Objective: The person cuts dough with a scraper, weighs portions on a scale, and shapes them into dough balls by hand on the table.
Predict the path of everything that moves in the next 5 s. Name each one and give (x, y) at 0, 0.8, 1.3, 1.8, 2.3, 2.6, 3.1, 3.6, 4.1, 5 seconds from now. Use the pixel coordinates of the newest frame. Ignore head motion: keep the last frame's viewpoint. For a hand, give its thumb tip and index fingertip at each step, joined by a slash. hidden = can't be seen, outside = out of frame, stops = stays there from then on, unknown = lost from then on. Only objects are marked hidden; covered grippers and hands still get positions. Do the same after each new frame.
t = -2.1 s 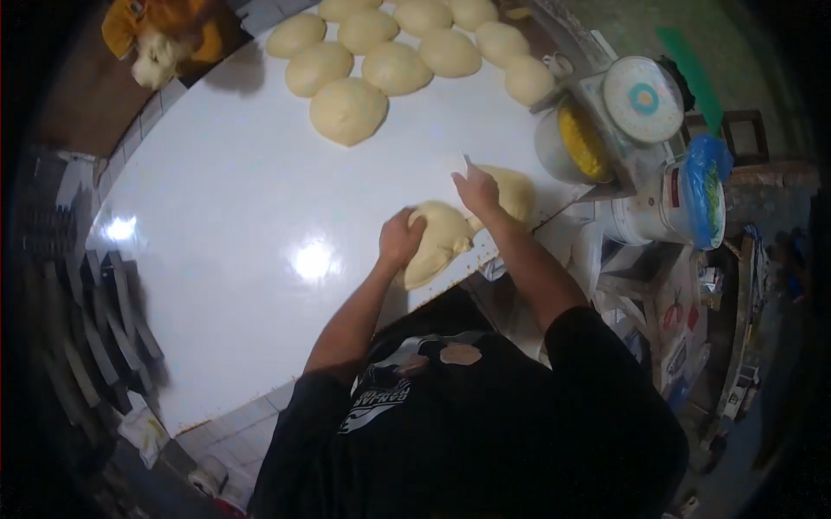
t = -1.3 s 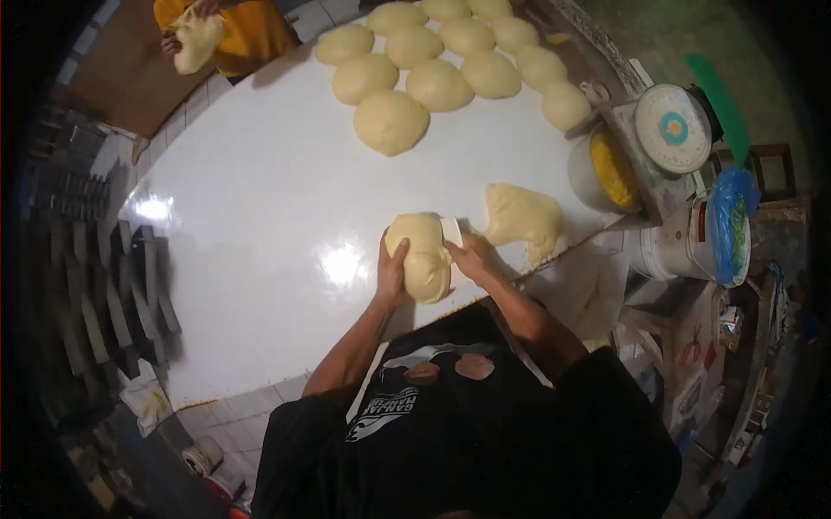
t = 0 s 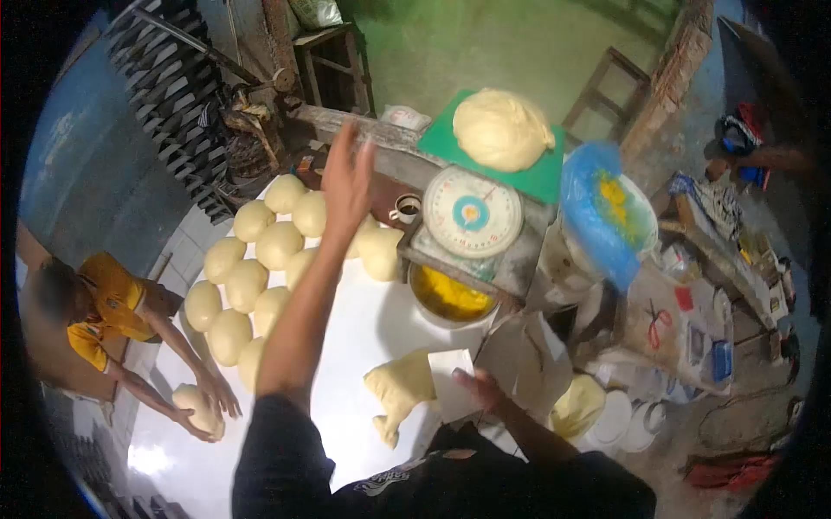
white plastic dough scraper: (453, 383) (528, 290) (548, 132) (489, 147) (435, 405) (396, 441) (379, 432) (460, 387) (372, 433) (597, 157)
left hand: (379, 151)/(356, 129) (368, 376)/(351, 355) (468, 245)/(460, 219) (491, 184)/(494, 169) (387, 455)/(375, 437) (369, 477)/(350, 460) (366, 468)/(350, 451) (359, 405)/(352, 397) (376, 449)/(374, 443) (451, 139)/(458, 125)
right hand: (455, 377)/(450, 379) (530, 308)/(540, 276) (560, 138)/(561, 107) (493, 157)/(487, 129) (447, 418)/(443, 402) (405, 449)/(399, 434) (385, 441)/(379, 424) (455, 393)/(461, 375) (377, 442)/(377, 430) (600, 143)/(597, 139)

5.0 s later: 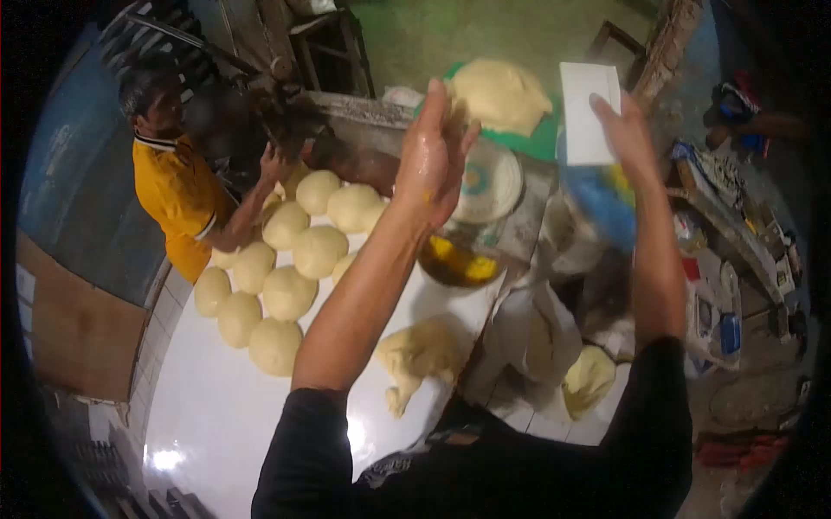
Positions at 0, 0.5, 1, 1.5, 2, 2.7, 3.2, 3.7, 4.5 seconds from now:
large dough portion: (500, 96) (467, 94) (343, 445) (345, 464) (264, 484) (314, 456) (220, 485) (314, 454) hidden
white plastic dough scraper: (590, 113) (505, 78) (435, 352) (438, 342) stops
left hand: (439, 90)/(448, 84) (410, 89)/(444, 94) (340, 449)/(336, 445) (324, 469)/(314, 473) (281, 508)/(257, 488) (302, 482)/(304, 475) outside/(207, 511) (258, 494)/(247, 492) outside/(203, 500)
right hand: (590, 99)/(588, 96) (499, 71)/(487, 67) (433, 344)/(427, 324) (333, 466)/(329, 434) (302, 511)/(277, 480) (292, 452)/(282, 433) (258, 517)/(225, 489) (303, 429)/(292, 406) (234, 500)/(201, 465)

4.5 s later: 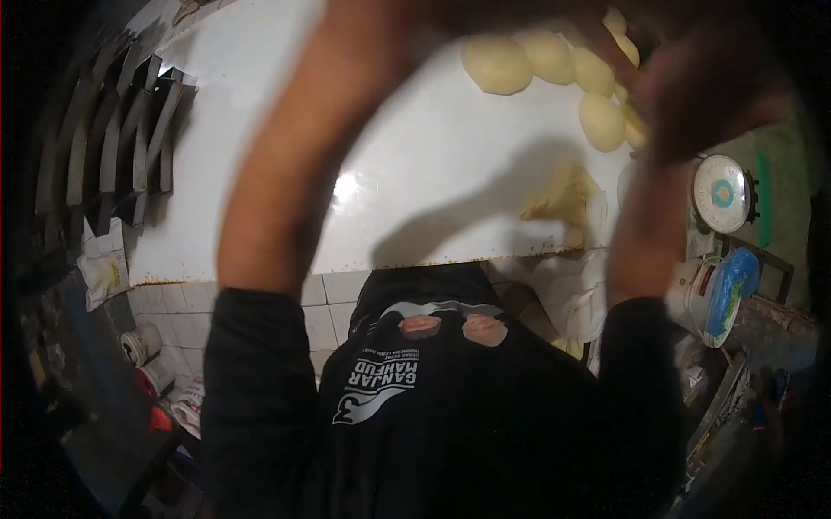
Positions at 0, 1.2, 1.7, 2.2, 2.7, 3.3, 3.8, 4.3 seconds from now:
large dough portion: hidden outside (436, 198) (457, 128) (446, 157) (435, 184) (455, 119) (488, 42)
left hand: (497, 63)/(476, 8) outside (429, 224)/(415, 219) (332, 75)/(325, 70) outside (437, 209)/(418, 209) (399, 123)/(385, 121) (490, 31)/(477, 22)
right hand: (547, 74)/(579, 16) outside (451, 229)/(459, 237) (478, 26)/(466, 27) outside (443, 212)/(450, 206) (442, 68)/(440, 64) (486, 46)/(502, 35)

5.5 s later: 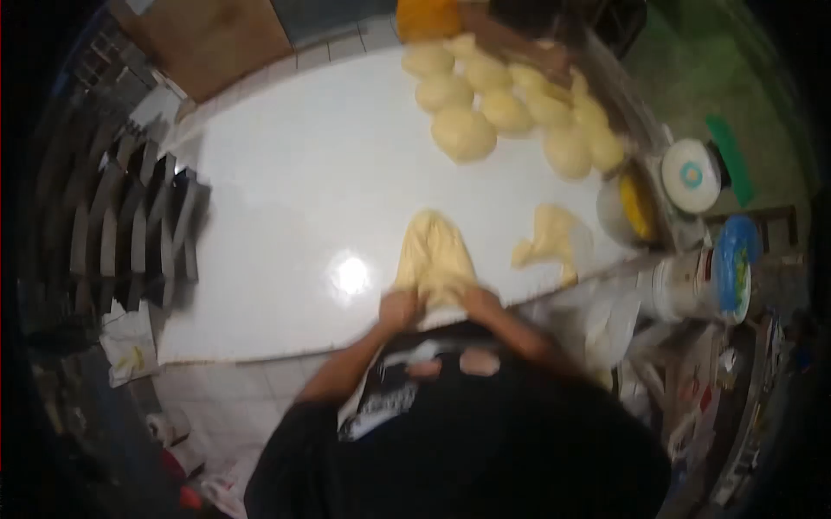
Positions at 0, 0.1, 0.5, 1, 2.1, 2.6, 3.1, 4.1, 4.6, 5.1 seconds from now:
large dough portion: (434, 259) (435, 256) (442, 216) (444, 180) (429, 225) (444, 222) (442, 235) (458, 260) (467, 243) (531, 155)
left hand: (431, 275)/(414, 281) (431, 273)/(412, 276) (376, 163)/(356, 155) (402, 147)/(413, 142) (419, 239)/(408, 227) (430, 208)/(424, 198) (419, 205)/(407, 197) (410, 214)/(408, 213) (465, 222)/(447, 212) (529, 138)/(518, 140)
right hand: (449, 294)/(459, 283) (451, 275)/(457, 265) (454, 164)/(462, 158) (417, 146)/(428, 140) (429, 246)/(437, 227) (435, 186)/(432, 184) (434, 196)/(438, 193) (461, 222)/(463, 217) (484, 222)/(488, 219) (563, 153)/(573, 141)

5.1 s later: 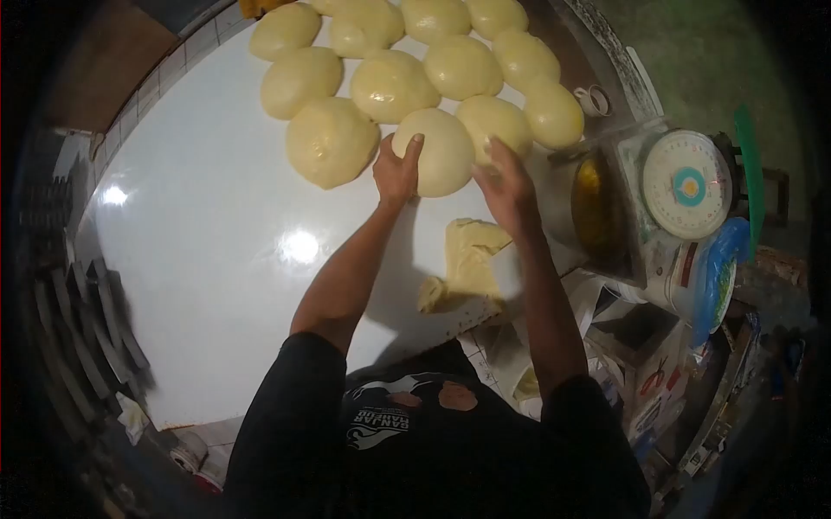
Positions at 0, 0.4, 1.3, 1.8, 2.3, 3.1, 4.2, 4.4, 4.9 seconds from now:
smaller dough portion: (469, 259) (469, 259) (423, 280) (326, 342) (315, 344) hidden (303, 299) (297, 300) (172, 347)
white plastic dough scraper: (506, 271) (508, 263) (447, 290) (442, 279) (463, 248) stops
left hand: (422, 138)/(409, 135) (422, 134)/(409, 135) (425, 292)/(415, 258) (294, 359)/(246, 328) (278, 335)/(286, 316) unknown
right hand: (475, 171)/(495, 140) (515, 264)/(534, 248) (432, 305)/(437, 298) (431, 280)/(445, 263) (284, 359)/(286, 320) outside (340, 267)/(337, 209) (305, 279)/(290, 234) (208, 356)/(189, 295)

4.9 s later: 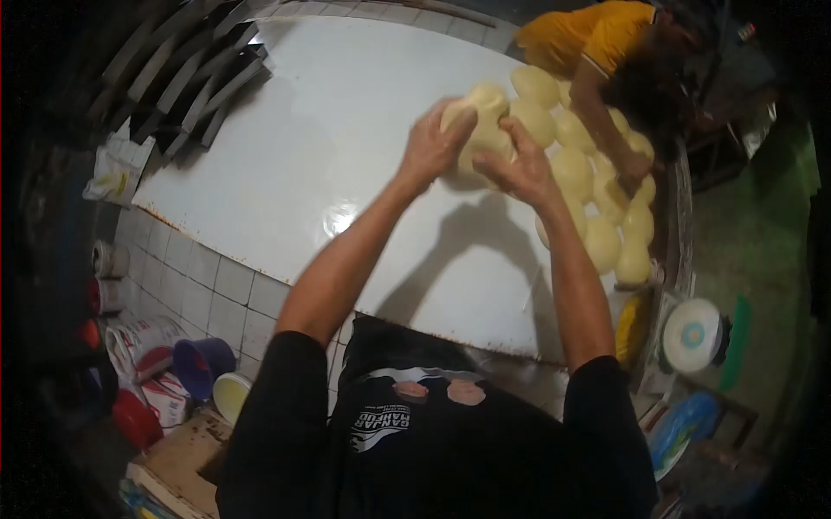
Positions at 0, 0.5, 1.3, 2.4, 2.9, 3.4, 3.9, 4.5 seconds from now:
smaller dough portion: (478, 132) (450, 286) (442, 277) (438, 185) (400, 250) (385, 274) (254, 73) (258, 92)
left hand: (470, 120)/(470, 118) (464, 256)/(440, 259) (428, 287)/(413, 275) (434, 165)/(439, 164) (391, 200)/(378, 180) (379, 247)/(384, 247) (232, 79)/(244, 80) (267, 117)/(259, 94)
right hand: (473, 164)/(488, 135) (448, 287)/(454, 272) (440, 315)/(451, 293) (436, 179)/(453, 171) (432, 244)/(457, 244) (396, 247)/(404, 245) (256, 56)/(274, 35) (324, 238)/(335, 234)

